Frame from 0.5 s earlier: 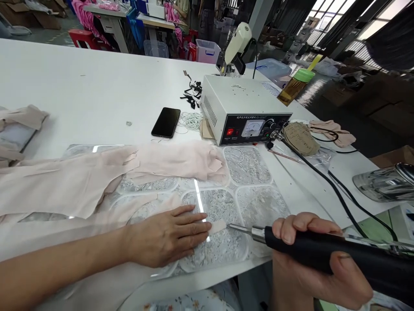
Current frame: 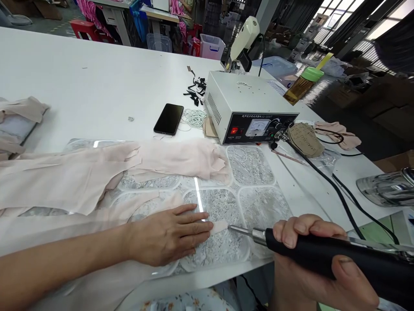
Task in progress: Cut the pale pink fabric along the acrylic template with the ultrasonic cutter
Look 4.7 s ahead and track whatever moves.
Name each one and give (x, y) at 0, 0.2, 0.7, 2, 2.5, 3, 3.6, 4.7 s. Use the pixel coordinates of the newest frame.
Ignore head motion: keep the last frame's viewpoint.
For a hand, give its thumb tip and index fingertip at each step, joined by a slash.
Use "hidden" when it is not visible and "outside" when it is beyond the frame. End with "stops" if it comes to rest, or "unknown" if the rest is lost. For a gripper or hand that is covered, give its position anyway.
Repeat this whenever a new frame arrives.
black handheld ultrasonic cutter: (340, 257) (340, 256) (337, 254) (340, 258) (335, 256) (321, 250) (326, 255) (347, 274)
pale pink fabric piece: (103, 249) (103, 249) (103, 253) (98, 254) (95, 258) (96, 258) (96, 258) (96, 267)
right hand: (333, 256)/(313, 235) (331, 255)/(312, 236) (332, 246)/(312, 234) (326, 250)/(309, 233) (326, 249)/(309, 232) (301, 244)/(289, 226) (303, 248)/(291, 233) (319, 258)/(308, 243)

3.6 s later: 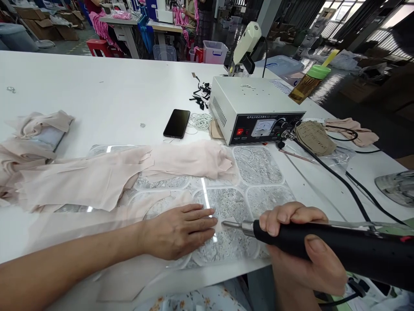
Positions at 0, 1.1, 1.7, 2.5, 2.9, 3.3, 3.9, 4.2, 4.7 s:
black handheld ultrasonic cutter: (333, 244) (356, 264) (377, 244) outside (413, 240) (404, 235) (405, 231) (396, 229) (393, 226)
pale pink fabric piece: (120, 247) (120, 255) (142, 260) (168, 226) (168, 225) (169, 225) (171, 221) (169, 224) (166, 224)
left hand: (205, 243)/(215, 234) (206, 247)/(216, 236) (202, 228)/(211, 223) (210, 216)/(223, 217) (211, 217)/(223, 217) (212, 218)/(219, 216) (214, 219)/(217, 218) (211, 219)/(215, 218) (209, 217)/(208, 219)
right hand: (310, 238)/(298, 225) (327, 248)/(316, 235) (320, 222)/(319, 213) (335, 211)/(327, 202) (334, 211)/(326, 201) (334, 208)/(324, 200) (340, 207)/(326, 199) (339, 206)/(328, 200) (335, 204)/(328, 197)

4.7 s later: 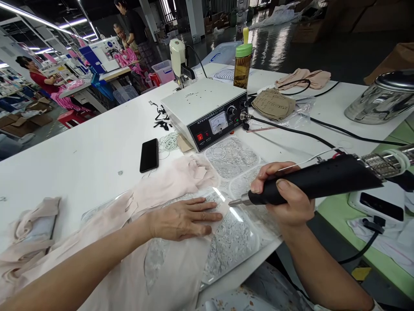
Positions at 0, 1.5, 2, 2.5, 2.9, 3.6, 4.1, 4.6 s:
black handheld ultrasonic cutter: (323, 180) (286, 210) (278, 212) (273, 215) (265, 219) (263, 220) (269, 221) (266, 222)
pale pink fabric piece: (163, 263) (152, 285) (152, 289) (155, 291) (152, 294) stops
left hand: (203, 234)/(205, 235) (204, 238)/(210, 243) (204, 238)/(209, 246) stops
right hand: (278, 180)/(273, 174) (269, 210)/(258, 198) (264, 214)/(254, 201) (260, 215)/(252, 204) (253, 220)/(245, 207) (249, 221)/(242, 211) (253, 222)/(243, 210) (250, 224)/(238, 211)

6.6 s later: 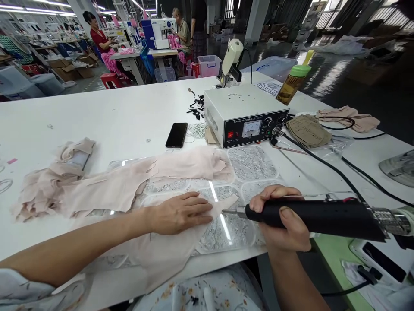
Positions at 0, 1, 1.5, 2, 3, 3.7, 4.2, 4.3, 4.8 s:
black handheld ultrasonic cutter: (317, 216) (330, 222) (355, 241) (368, 239) (318, 207) (314, 205) (316, 202) (314, 201) (309, 198)
pale pink fabric piece: (149, 246) (146, 246) (160, 242) (162, 237) (172, 228) stops
left hand: (198, 220)/(211, 220) (200, 230)/(210, 221) (208, 222)/(219, 216) (214, 223)/(223, 216) (212, 208)/(217, 211) (213, 211)/(216, 212) stops
right hand: (281, 208)/(276, 199) (292, 214)/(287, 202) (318, 230)/(310, 214) (324, 222)/(315, 208) (287, 195)/(281, 189) (287, 195)/(279, 187) (286, 191)/(286, 184) (283, 191)/(283, 183) (280, 189)/(280, 182)

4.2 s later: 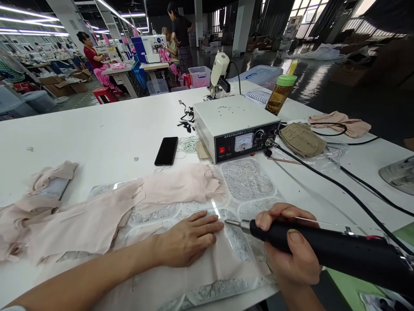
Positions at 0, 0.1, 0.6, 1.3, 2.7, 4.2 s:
black handheld ultrasonic cutter: (327, 247) (324, 245) (317, 241) (315, 241) (312, 237) (360, 269)
left hand: (207, 246)/(211, 247) (206, 246)/(210, 247) (208, 247)/(210, 247) (208, 247)/(211, 247) (208, 246)/(211, 246) (215, 250)/(221, 243)
right hand: (288, 227)/(287, 218) (284, 227)/(284, 217) (281, 224)/(280, 215) (282, 224)/(280, 216) (274, 221)/(274, 217) (325, 252)/(312, 239)

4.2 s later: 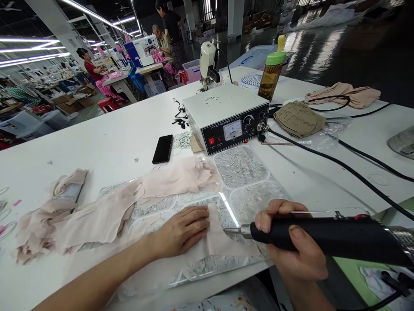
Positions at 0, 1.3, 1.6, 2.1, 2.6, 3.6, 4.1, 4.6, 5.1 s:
black handheld ultrasonic cutter: (325, 237) (326, 238) (330, 239) (323, 240) (325, 248) (331, 235) (317, 224) (316, 223) (320, 228)
pale pink fabric piece: (158, 259) (157, 256) (158, 248) stops
left hand: (205, 233)/(212, 228) (207, 243)/(220, 225) (208, 236)/(222, 222) (208, 237)/(222, 221) (209, 236)/(223, 220) (208, 236)/(223, 225) stops
right hand: (295, 224)/(284, 215) (293, 226)/(282, 216) (297, 228)/(285, 216) (290, 229)/(278, 218) (291, 237)/(277, 228) (284, 214)/(282, 203) (269, 205)/(269, 198) (271, 206)/(271, 198) (279, 212)/(275, 206)

